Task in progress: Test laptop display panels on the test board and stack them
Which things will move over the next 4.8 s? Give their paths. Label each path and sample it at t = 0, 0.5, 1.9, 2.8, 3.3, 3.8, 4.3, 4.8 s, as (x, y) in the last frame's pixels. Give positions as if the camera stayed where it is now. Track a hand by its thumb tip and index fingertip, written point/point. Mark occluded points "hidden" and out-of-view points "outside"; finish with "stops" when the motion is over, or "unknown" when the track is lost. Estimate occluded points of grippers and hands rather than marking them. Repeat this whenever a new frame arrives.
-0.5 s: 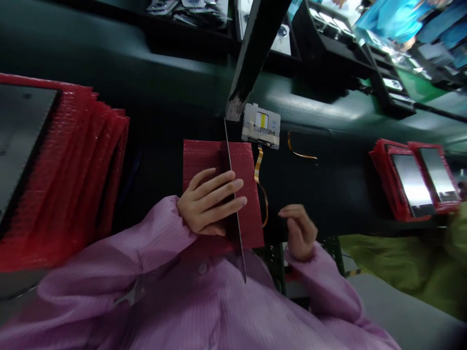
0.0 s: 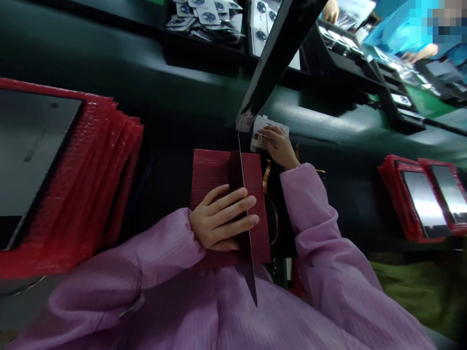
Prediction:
laptop display panel: (247, 209) (246, 215) (259, 186) (225, 178) (224, 178) (222, 177) (225, 177) (233, 185)
left hand: (239, 253)/(256, 218) (243, 253)/(260, 220) (191, 157)/(220, 155) (181, 160)/(225, 162) (180, 160)/(222, 164) (182, 161)/(222, 166) (180, 162)/(220, 166) (189, 167)/(225, 165)
right hand: (265, 137)/(256, 132) (263, 142)/(254, 135) (281, 152)/(271, 125) (228, 223)/(216, 191) (236, 221)/(226, 192) (245, 219)/(250, 205) (241, 229)/(243, 217) (215, 216)/(216, 167)

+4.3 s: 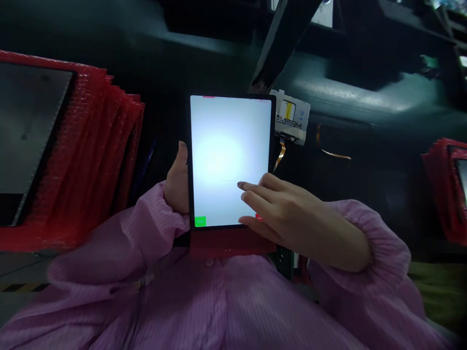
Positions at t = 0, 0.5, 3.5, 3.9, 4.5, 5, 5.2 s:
laptop display panel: (231, 161) (239, 170) (238, 172) (236, 170) (233, 167) stops
left hand: (181, 143)/(225, 149) (191, 149)/(231, 148) (186, 151)/(226, 161) unknown
right hand: (245, 219)/(249, 206) (218, 203)/(219, 148) (310, 255)/(298, 254) (298, 66)/(258, 137) unknown

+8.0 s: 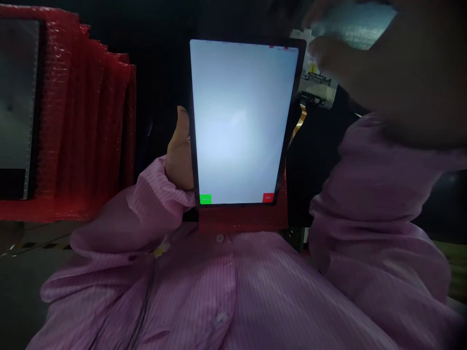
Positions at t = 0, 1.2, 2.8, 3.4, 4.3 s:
laptop display panel: (242, 124) (230, 116) hidden (240, 176) hidden
gold flex test cable: (298, 124) (298, 124) (298, 124) (298, 124) (293, 171)
left hand: (180, 106)/(229, 105) (160, 106)/(211, 102) unknown
right hand: (317, 46)/(304, 13) (272, 105)/outside (300, 73)/(284, 73) (298, 69)/(287, 72) (256, 274)/(258, 257)

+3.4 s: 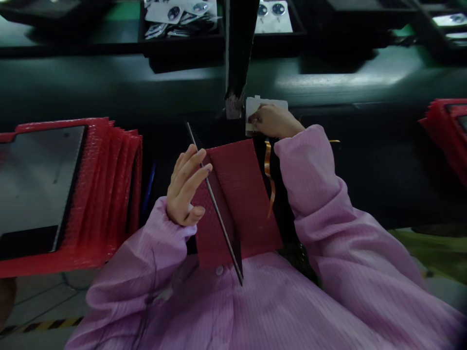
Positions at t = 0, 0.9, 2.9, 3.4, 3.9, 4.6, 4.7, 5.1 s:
laptop display panel: (217, 202) hidden hidden (215, 198) (232, 197) (248, 181) (239, 179) (202, 171)
red bubble-wrap sleeve: (236, 202) (236, 202) (236, 202) (236, 202) (236, 202) (220, 207) (220, 201) (215, 195)
gold flex test cable: (270, 179) (265, 190) (264, 178) (276, 182) (263, 183) stops
right hand: (255, 121)/(250, 122) (246, 287)/(246, 270) (241, 235)/(236, 224) (283, 195)/(277, 196) (269, 265)/(292, 198) (255, 221)/(263, 196) unknown

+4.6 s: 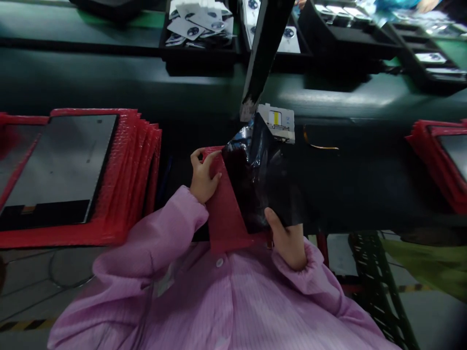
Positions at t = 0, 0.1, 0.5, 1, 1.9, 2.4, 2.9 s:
laptop display panel: (261, 175) (253, 173) (221, 163) (226, 173) (226, 173) (225, 169) (205, 173)
red bubble-wrap sleeve: (228, 202) (229, 197) (223, 191) (226, 183) (226, 178) (226, 174) (210, 185)
left hand: (218, 174)/(219, 153) (213, 169)/(215, 150) (206, 158)/(195, 141) (195, 158)/(188, 143) (204, 154)/(176, 134) (188, 148)/(192, 136) (183, 180)/(177, 160)

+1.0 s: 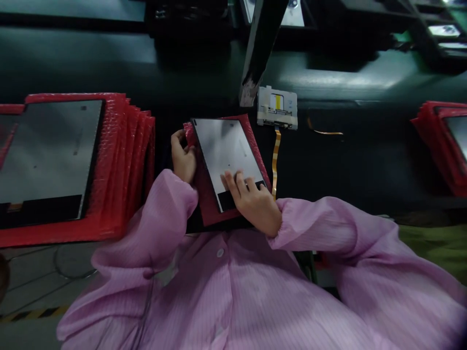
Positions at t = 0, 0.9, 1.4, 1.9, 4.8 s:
laptop display panel: (228, 162) (227, 162) (226, 158) (206, 162) hidden
red bubble-wrap sleeve: (226, 173) (227, 167) (227, 163) (209, 177) hidden
left hand: (193, 147)/(185, 131) (203, 143)/(171, 121) (186, 135)/(189, 122) (182, 170)/(174, 148) unknown
right hand: (236, 192)/(224, 172) (247, 132)/(246, 131) (244, 123)/(239, 131) (244, 124)/(229, 137) (238, 132)/(228, 142)

